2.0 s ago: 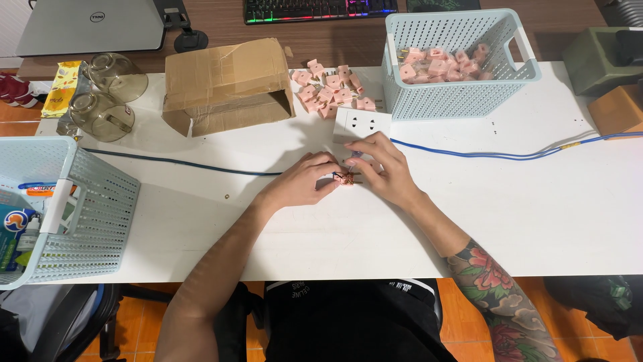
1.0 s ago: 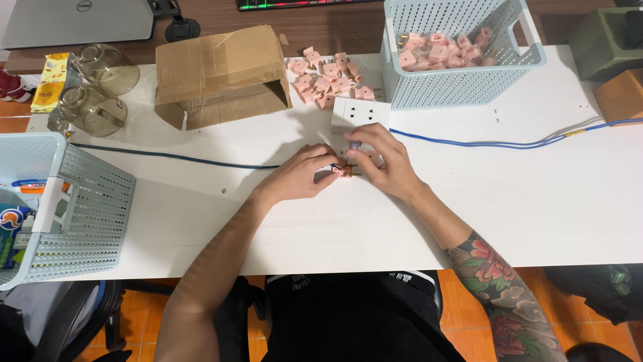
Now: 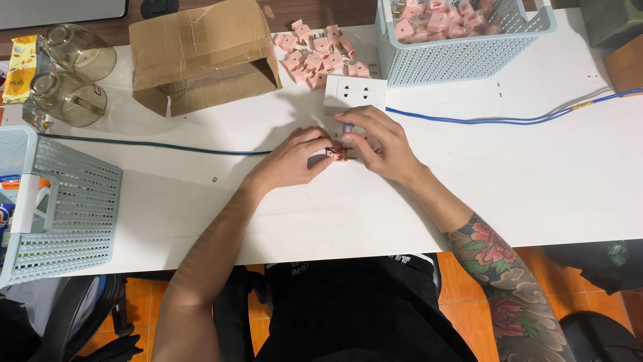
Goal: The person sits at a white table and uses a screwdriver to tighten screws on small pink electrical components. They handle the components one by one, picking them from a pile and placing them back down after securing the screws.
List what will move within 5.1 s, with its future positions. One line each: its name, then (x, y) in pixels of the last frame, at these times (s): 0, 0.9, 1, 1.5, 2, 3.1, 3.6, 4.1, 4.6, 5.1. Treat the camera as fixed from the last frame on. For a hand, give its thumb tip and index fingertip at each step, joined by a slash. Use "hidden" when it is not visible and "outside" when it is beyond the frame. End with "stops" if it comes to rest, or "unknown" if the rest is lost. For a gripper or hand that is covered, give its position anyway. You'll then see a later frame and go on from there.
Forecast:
small clear-blue screwdriver: (347, 130) (362, 135) (363, 135) (357, 131) (363, 132) (372, 128) (383, 115) (385, 120) (384, 126) (384, 126)
right hand: (343, 135)/(337, 119) (341, 138)/(339, 119) (345, 134)/(337, 119) (343, 135)/(341, 114) (340, 137)/(339, 119) (340, 134)/(337, 115) (365, 122)/(373, 99) (395, 133)/(392, 124) (354, 155)/(359, 150) (352, 156)/(353, 151)

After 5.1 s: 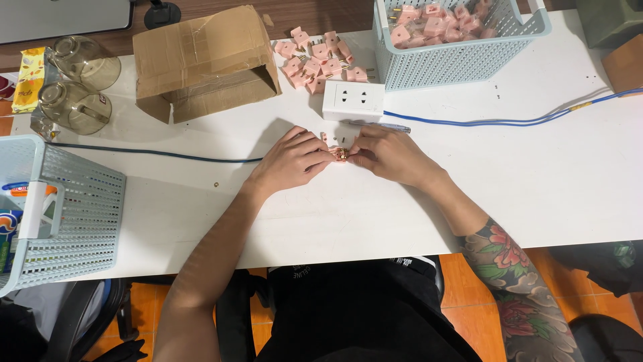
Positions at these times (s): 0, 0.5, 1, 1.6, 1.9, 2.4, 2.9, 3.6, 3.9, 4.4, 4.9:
left hand: (330, 158)/(332, 161) (335, 152)/(326, 155) (336, 148)/(333, 153) (333, 144)/(334, 147) (334, 145)/(334, 154) (331, 160)/(332, 156) (332, 160)/(333, 157) (333, 161)/(332, 158) (339, 161)/(337, 151) (337, 151)/(334, 149) (337, 150)/(336, 148)
right hand: (351, 159)/(352, 154) (342, 157)/(345, 153) (343, 151)/(340, 147) (341, 148)/(340, 144) (339, 149)/(338, 141) (352, 156)/(351, 152) (348, 158)/(348, 153) (350, 158)/(350, 152) (352, 155)/(350, 149) (342, 154)/(338, 150) (339, 154)/(337, 150)

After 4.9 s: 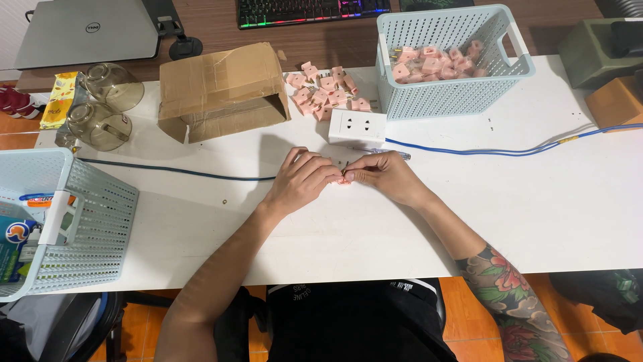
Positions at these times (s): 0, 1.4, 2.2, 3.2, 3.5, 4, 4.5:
right hand: (342, 176)/(340, 173) (352, 180)/(349, 176) (350, 180)/(348, 177) (352, 179)/(350, 178) (353, 179)/(351, 178) (353, 181)/(354, 180) (376, 169)/(390, 181)

